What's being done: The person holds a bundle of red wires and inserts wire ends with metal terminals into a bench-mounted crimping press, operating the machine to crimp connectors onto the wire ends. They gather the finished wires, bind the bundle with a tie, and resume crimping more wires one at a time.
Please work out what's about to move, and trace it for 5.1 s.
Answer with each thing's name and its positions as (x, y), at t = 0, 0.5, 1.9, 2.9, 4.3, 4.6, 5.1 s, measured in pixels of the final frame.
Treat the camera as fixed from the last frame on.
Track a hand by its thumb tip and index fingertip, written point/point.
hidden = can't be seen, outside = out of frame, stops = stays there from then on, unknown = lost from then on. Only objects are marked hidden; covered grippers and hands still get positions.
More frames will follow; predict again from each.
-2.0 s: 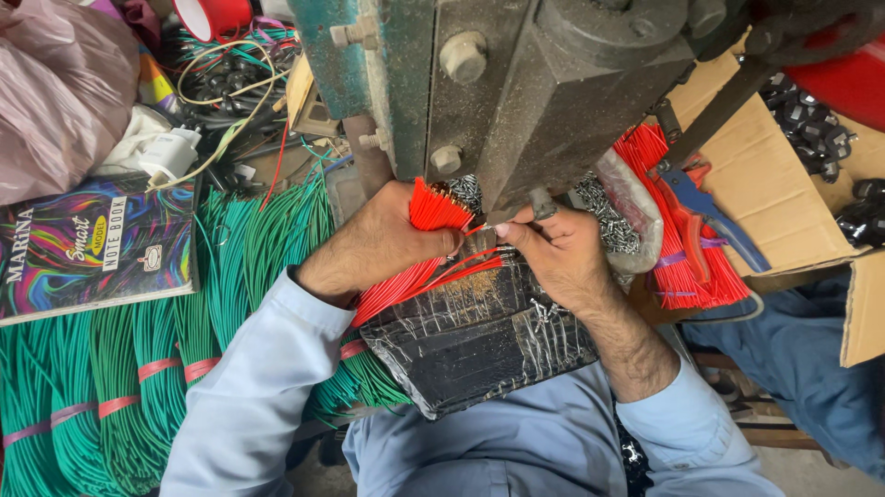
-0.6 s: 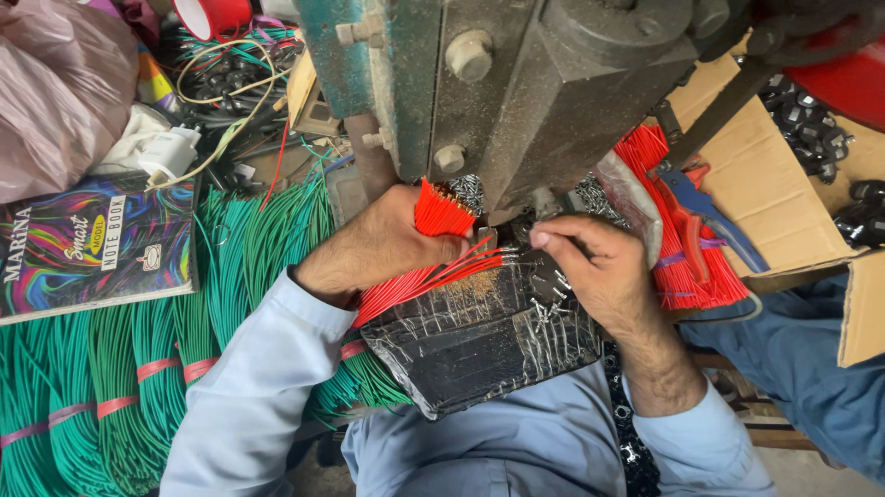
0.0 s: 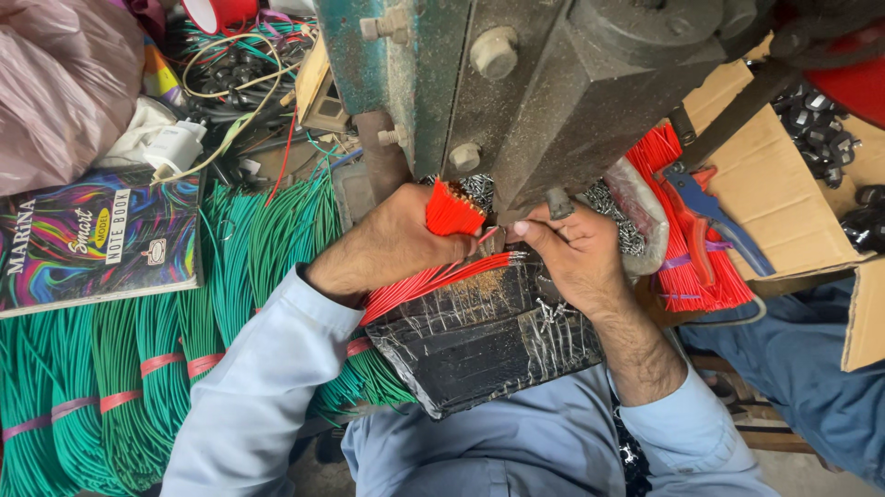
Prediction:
right hand: (520, 228)/(517, 224) (510, 229)/(510, 225) (512, 227)/(512, 226) (508, 227)/(507, 222) (514, 228)/(512, 228) (511, 228)/(513, 225) (541, 277)/(535, 263)

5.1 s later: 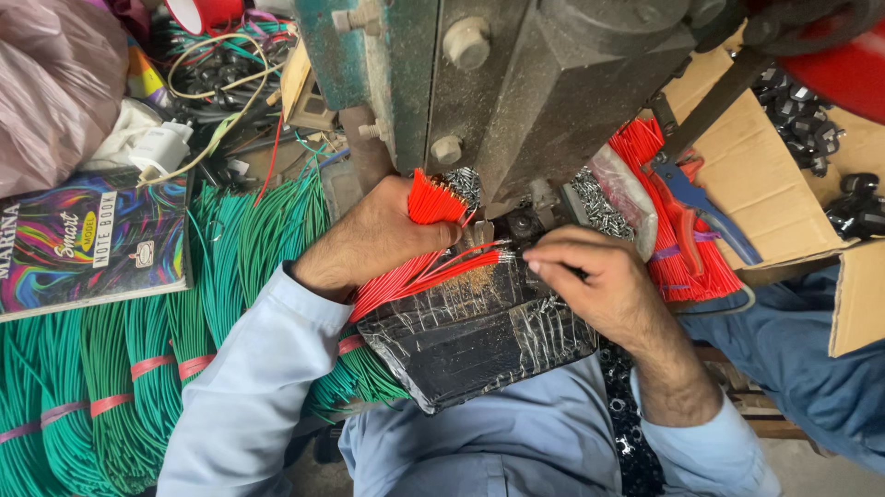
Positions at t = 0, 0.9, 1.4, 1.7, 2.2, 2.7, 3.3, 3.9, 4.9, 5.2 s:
right hand: (531, 271)/(525, 258) (499, 222)/(499, 218) (494, 223)/(496, 219) (506, 233)/(501, 224) (552, 272)/(557, 264) (518, 220)/(514, 213) (499, 225)/(498, 222) (545, 260)/(544, 252) (509, 236)/(502, 228) (537, 312)/(529, 299)

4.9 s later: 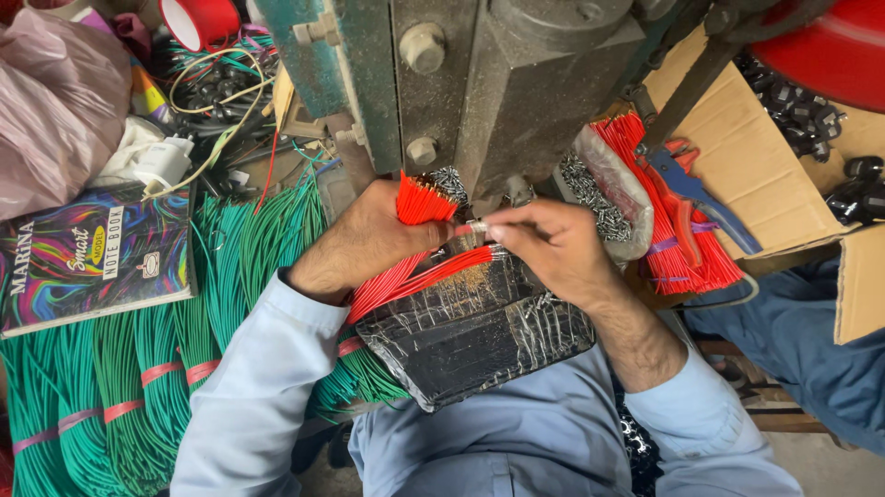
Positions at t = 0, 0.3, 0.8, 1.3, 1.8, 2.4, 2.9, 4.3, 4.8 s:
right hand: (505, 234)/(497, 227) (536, 309)/(527, 297) (542, 229)/(533, 222) (509, 219)/(506, 212) (494, 222)/(496, 221) (549, 281)/(538, 266) (543, 243)/(539, 234) (546, 249)/(541, 240) (502, 221)/(502, 220)

